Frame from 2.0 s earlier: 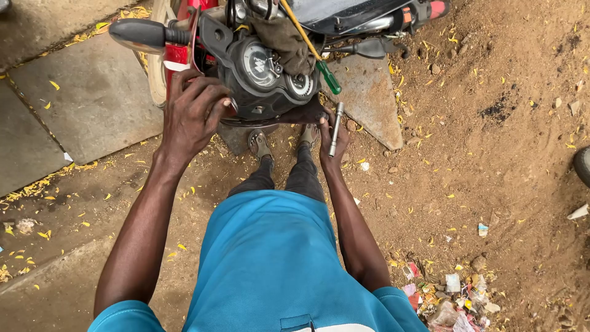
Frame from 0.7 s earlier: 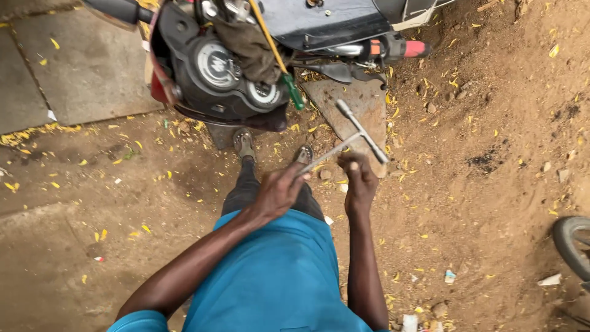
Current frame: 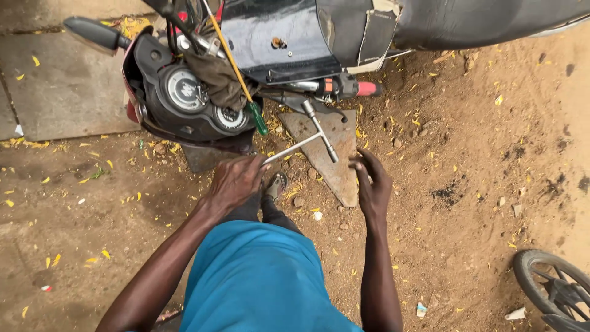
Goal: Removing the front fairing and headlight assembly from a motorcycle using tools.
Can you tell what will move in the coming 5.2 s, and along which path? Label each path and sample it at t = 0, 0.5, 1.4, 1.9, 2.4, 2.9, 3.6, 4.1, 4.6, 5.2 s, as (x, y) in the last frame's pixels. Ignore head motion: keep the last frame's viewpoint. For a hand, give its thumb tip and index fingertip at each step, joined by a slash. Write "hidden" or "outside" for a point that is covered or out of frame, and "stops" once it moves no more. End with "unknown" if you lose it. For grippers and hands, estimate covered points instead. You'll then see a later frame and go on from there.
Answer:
metal T-handle socket wrench: (303, 143) (326, 69) (300, 18) (295, 20) stops
rusty brown washer: (277, 42) (277, 42) (277, 42) hidden hidden hidden hidden (295, 40) (289, 42) (289, 42)
small bolt with washer: hidden hidden hidden hidden (276, 47) (281, 52) (247, 101) (270, 102) hidden hidden
left hand: (262, 167)/(262, 159) (286, 85)/(287, 74) (258, 36)/(261, 23) (269, 47)/(268, 39) (264, 52)/(271, 47) (280, 63)/(280, 56) (248, 108)/(244, 97) (267, 106)/(263, 98) (241, 115)/(239, 109) (202, 103)/(191, 92)
right hand: (360, 162)/(363, 151) (348, 78)/(352, 65) (324, 24)/(327, 19) (322, 27)/(330, 15) (330, 21)/(331, 15) (319, 34)/(315, 27) (300, 39)/(296, 38) (299, 36)/(292, 32) (306, 25)/(311, 22) (214, 91)/(206, 78)

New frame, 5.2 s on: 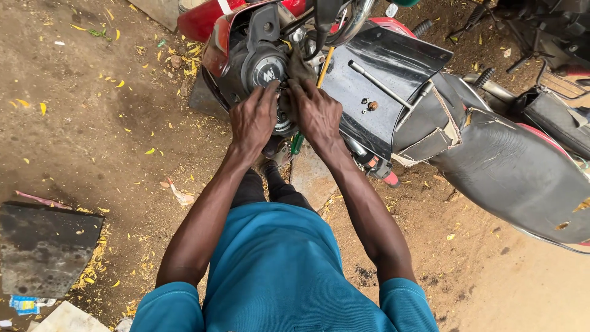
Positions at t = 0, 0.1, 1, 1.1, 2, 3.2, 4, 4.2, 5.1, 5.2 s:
small bolt with washer: hidden hidden hidden hidden hidden (296, 149) (306, 150) (318, 156) (321, 165) (321, 165)
left hand: (272, 96)/(273, 81) (273, 92)/(276, 74) (274, 89)/(279, 68) (273, 89)/(278, 69) (274, 118)/(276, 105) (291, 148)/(292, 138) (301, 154)/(309, 143) (308, 161)/(312, 140) (311, 168)/(311, 144) (312, 168)/(309, 143)
right hand: (291, 96)/(293, 81) (298, 94)/(299, 80) (287, 93)/(293, 81) (287, 94)/(293, 81) (305, 114)/(306, 114) (381, 121)/(387, 115) (357, 128)/(356, 123) (325, 162)/(326, 155) (324, 171)/(327, 160) (325, 171)/(328, 161)

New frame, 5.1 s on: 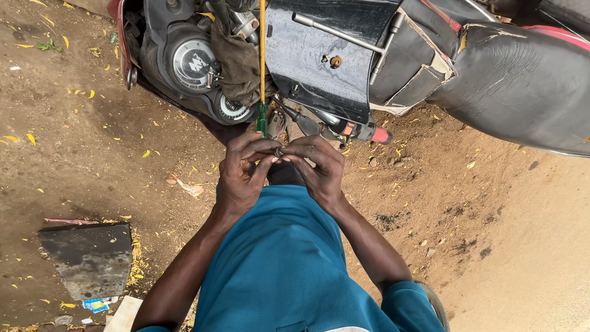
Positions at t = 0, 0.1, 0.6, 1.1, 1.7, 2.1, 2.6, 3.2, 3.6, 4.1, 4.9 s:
small bolt with washer: (279, 153) (279, 153) (284, 156) (291, 160) (293, 164) (294, 166) (300, 164) (340, 144) (343, 150) stops
left hand: (271, 158)/(261, 133) (271, 158)/(259, 133) (275, 162)/(270, 138) (283, 166)/(282, 147) (285, 168)/(288, 154) (286, 171)/(288, 157) (291, 168)/(295, 157) (281, 105)/(282, 96) (279, 88)/(289, 81) (285, 75)/(286, 70) (283, 84)/(288, 81)
right hand: (285, 158)/(284, 147) (286, 159)/(285, 148) (288, 165)/(289, 154) (295, 168)/(297, 156) (296, 173)/(299, 158) (295, 175)/(298, 158) (301, 171)/(304, 156) (339, 148)/(345, 140) (343, 156)/(350, 147) stops

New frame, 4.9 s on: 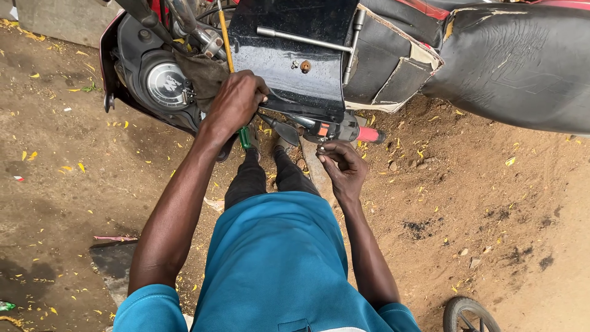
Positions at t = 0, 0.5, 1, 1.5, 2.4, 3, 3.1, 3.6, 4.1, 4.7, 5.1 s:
small bolt with washer: (321, 150) hidden hidden hidden hidden hidden hidden hidden (194, 142) (231, 155) (292, 163)
left hand: (258, 95)/(264, 92) (260, 97)/(264, 89) (254, 95)/(269, 91) (254, 94)/(268, 96) (254, 97)/(270, 87) (166, 107)/(173, 84) (167, 105)/(172, 82) (166, 106)/(171, 90) (179, 147)/(181, 137) (214, 141)/(216, 129) (288, 82)/(308, 64)
right hand: (320, 156)/(324, 147) (284, 157)/(290, 154) (264, 129)/(267, 116) (266, 115)/(264, 111) (265, 122)/(269, 118) (191, 103)/(195, 97) (191, 105)/(197, 99) (209, 126)/(212, 113) (203, 153)/(208, 136) (231, 164)/(235, 150) (291, 171)/(297, 159)

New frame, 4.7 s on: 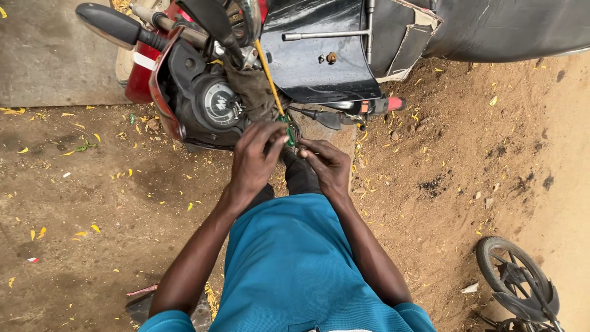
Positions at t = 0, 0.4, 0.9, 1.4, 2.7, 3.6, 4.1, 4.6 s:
metal T-handle socket wrench: (336, 34) (336, 34) (336, 34) (336, 34) (336, 34) (445, 5) (445, 4) (450, 5)
rusty brown washer: (331, 58) (331, 58) (286, 91) (231, 132) hidden hidden hidden hidden
small bolt with washer: (299, 148) (348, 141) (357, 132) (340, 141) (337, 147) (418, 124) (417, 163) (412, 148)
left hand: (283, 138)/(283, 127) (320, 71)/(335, 49) (314, 69)/(325, 58) (233, 145)/(233, 134) (310, 70)/(312, 58) (414, 7)/outside (428, 0)/outside (424, 2)/outside
right hand: (301, 155)/(301, 141) (350, 148)/(351, 136) (360, 138)/(360, 127) (344, 149)/(344, 138) (342, 152)/(340, 142) (420, 131)/(422, 120) (417, 170)/(419, 163) (412, 154)/(414, 146)

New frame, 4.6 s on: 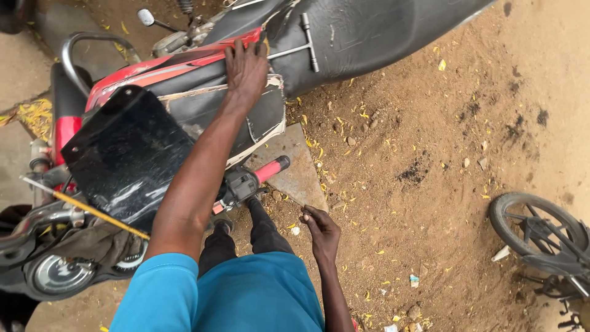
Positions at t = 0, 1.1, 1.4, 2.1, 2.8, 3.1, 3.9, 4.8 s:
curved black plastic visor: (129, 157) (148, 130) (230, 167) outside outside outside outside outside
small bolt with washer: (303, 210) (282, 216) hidden hidden hidden hidden hidden hidden
left hand: (258, 62)/(259, 48) (67, 97)/(69, 92) (139, 131)/(130, 115) (187, 326)/(196, 304) outside outside outside outside
right hand: (305, 217)/(306, 207) (286, 220)/(284, 210) (307, 208)/(309, 206) outside outside outside outside outside

